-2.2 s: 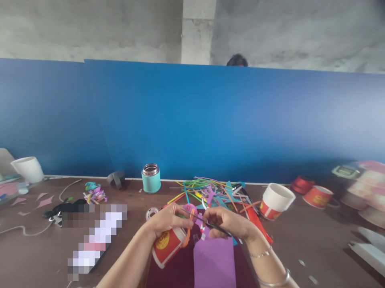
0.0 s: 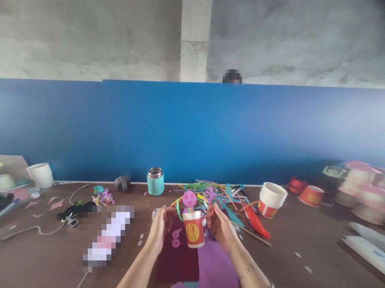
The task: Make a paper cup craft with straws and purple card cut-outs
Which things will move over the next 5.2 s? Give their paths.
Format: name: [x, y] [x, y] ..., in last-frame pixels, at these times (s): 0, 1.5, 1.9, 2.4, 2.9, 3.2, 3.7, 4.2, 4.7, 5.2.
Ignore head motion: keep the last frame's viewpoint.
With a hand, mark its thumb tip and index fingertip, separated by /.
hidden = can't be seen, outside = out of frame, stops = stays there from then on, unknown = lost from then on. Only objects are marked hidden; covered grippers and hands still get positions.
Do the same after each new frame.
red paper cup craft with straws and purple face: [194, 230] [194, 243] [194, 245] [191, 234] [196, 226] [194, 229] [192, 231] [196, 227] [194, 228] [195, 223]
small purple card cut-out: [176, 234] [176, 234] [176, 234] [176, 234] [176, 234] [176, 234] [178, 233] [181, 218] [188, 221] hidden
left hand: [168, 205]/[174, 210] [183, 211]/[183, 223] [187, 215]/[183, 227] [176, 207]/[177, 218] [179, 219]/[176, 218] [175, 238]/[174, 234] [176, 234]/[176, 233] [181, 215]/[179, 216] [187, 221]/[185, 220] [178, 230]/[177, 230]
right hand: [214, 205]/[209, 210] [202, 217]/[201, 231] [201, 218]/[201, 231] [201, 217]/[198, 209] [196, 223]/[195, 218] [193, 224]/[193, 227] [193, 226]/[195, 229] [200, 216]/[201, 226] [193, 226]/[194, 234] [194, 231]/[192, 234]

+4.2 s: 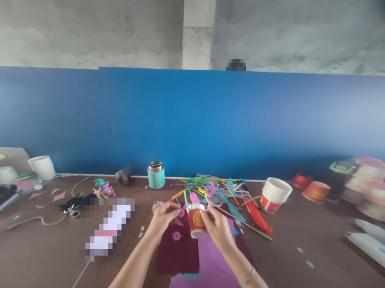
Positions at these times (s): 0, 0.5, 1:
small purple card cut-out: [181, 213] [189, 216] hidden
left hand: [181, 209]/[179, 210] [187, 215]/[186, 214] [179, 224]/[178, 224]
right hand: [201, 211]/[202, 220] [194, 221]/[195, 228] [195, 225]/[192, 228]

